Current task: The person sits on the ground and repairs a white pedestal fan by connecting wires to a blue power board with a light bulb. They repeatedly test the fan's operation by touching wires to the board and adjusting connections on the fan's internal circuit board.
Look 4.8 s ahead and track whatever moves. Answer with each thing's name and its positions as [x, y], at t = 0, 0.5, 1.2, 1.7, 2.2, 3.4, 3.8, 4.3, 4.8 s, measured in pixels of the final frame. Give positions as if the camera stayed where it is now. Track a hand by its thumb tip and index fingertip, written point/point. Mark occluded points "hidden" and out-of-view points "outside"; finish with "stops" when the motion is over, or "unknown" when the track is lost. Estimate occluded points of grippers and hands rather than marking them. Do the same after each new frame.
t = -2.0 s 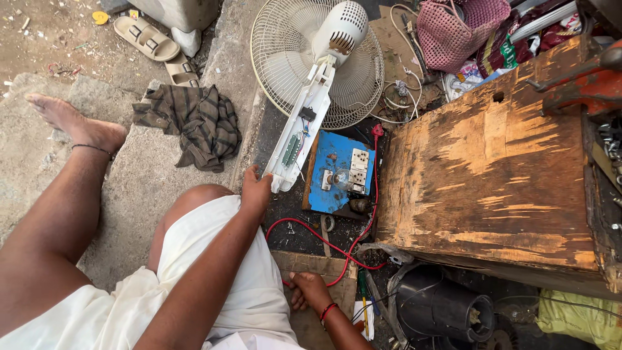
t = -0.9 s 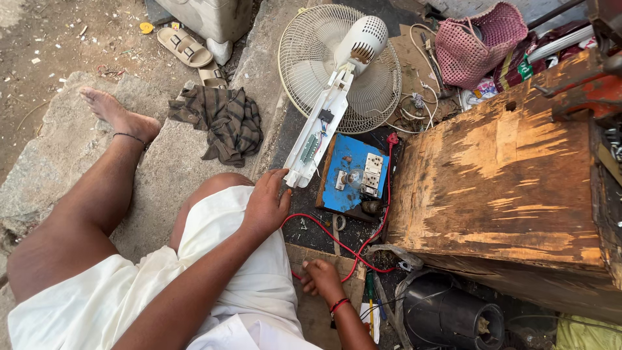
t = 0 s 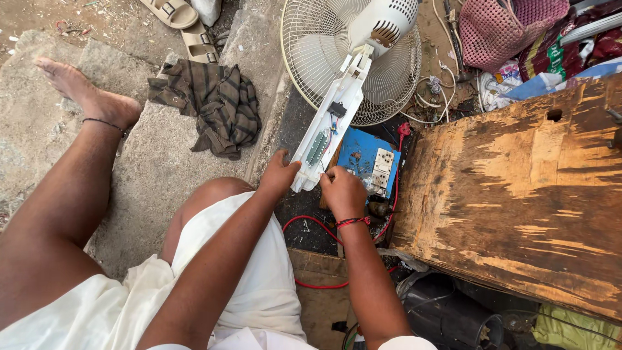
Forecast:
white pedestal fan: [353, 73] [353, 69] [354, 68] [355, 66] [354, 67] [355, 63] stops
left hand: [305, 156]/[287, 140] [297, 162]/[301, 149] [293, 162]/[298, 149] [292, 163]/[297, 150] [292, 164]/[296, 151] [295, 162]/[298, 151] [300, 158]/[297, 152] [302, 161]/[300, 156] [307, 156]/[305, 154]
right hand: [322, 175]/[328, 176] [346, 148]/[349, 147] [342, 118]/[343, 102] [340, 119]/[338, 102] [338, 117]/[339, 104] [384, 66]/[412, 49] [375, 37]/outside [375, 34]/outside [372, 31]/outside

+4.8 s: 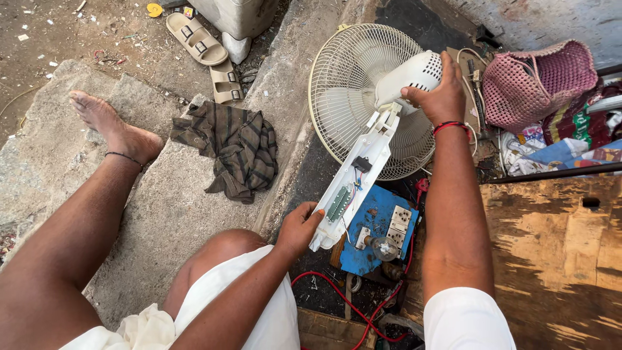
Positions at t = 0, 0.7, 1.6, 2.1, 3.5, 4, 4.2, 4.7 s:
white pedestal fan: [382, 123] [381, 126] [332, 201] stops
left hand: [324, 210]/[321, 207] [320, 197]/[320, 196] [321, 213]/[310, 198] [313, 219]/[305, 202] [316, 224]/[306, 204] [317, 224]/[304, 203] [318, 222]/[304, 197] [336, 333]/[339, 319]
right hand: [400, 92]/[446, 49] [423, 192]/[462, 169] [301, 348]/[307, 332] outside/[319, 341] outside outside outside [361, 347]/[353, 347]

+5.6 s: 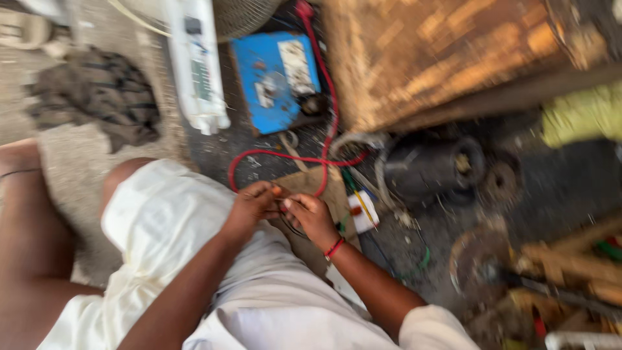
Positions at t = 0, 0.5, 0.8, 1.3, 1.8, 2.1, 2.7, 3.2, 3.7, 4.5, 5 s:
black and green test lead with orange plug: [292, 226] [338, 253] [336, 255] [333, 252] [328, 258] [354, 269] [350, 258] [310, 233] [308, 224] [311, 220] [314, 214]
left hand: [276, 185]/[283, 189] [273, 199]/[280, 200] [270, 195]/[277, 197] [268, 197]/[273, 198] [273, 201]/[280, 202] [288, 204]/[294, 205] [245, 183]/[254, 184] [214, 162]/[224, 161] [229, 150]/[235, 159] [228, 144]/[235, 148] [231, 145]/[239, 149]
right hand: [288, 202]/[284, 204] [418, 219]/[417, 217] [408, 230]/[418, 218] [405, 233]/[414, 222] [345, 224]/[355, 210] [456, 233]/[452, 225] outside [575, 187]/[566, 174] [435, 132]/[431, 114] [323, 57]/[330, 50] [317, 50]/[321, 44]

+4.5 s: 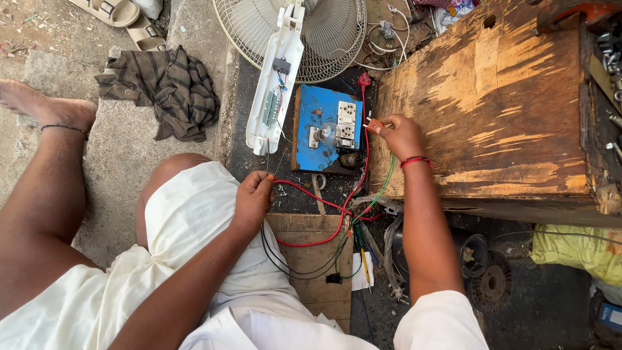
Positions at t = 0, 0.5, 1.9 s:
right hand: [373, 127]/[380, 124] [368, 119]/[372, 115] [354, 104]/[363, 102]

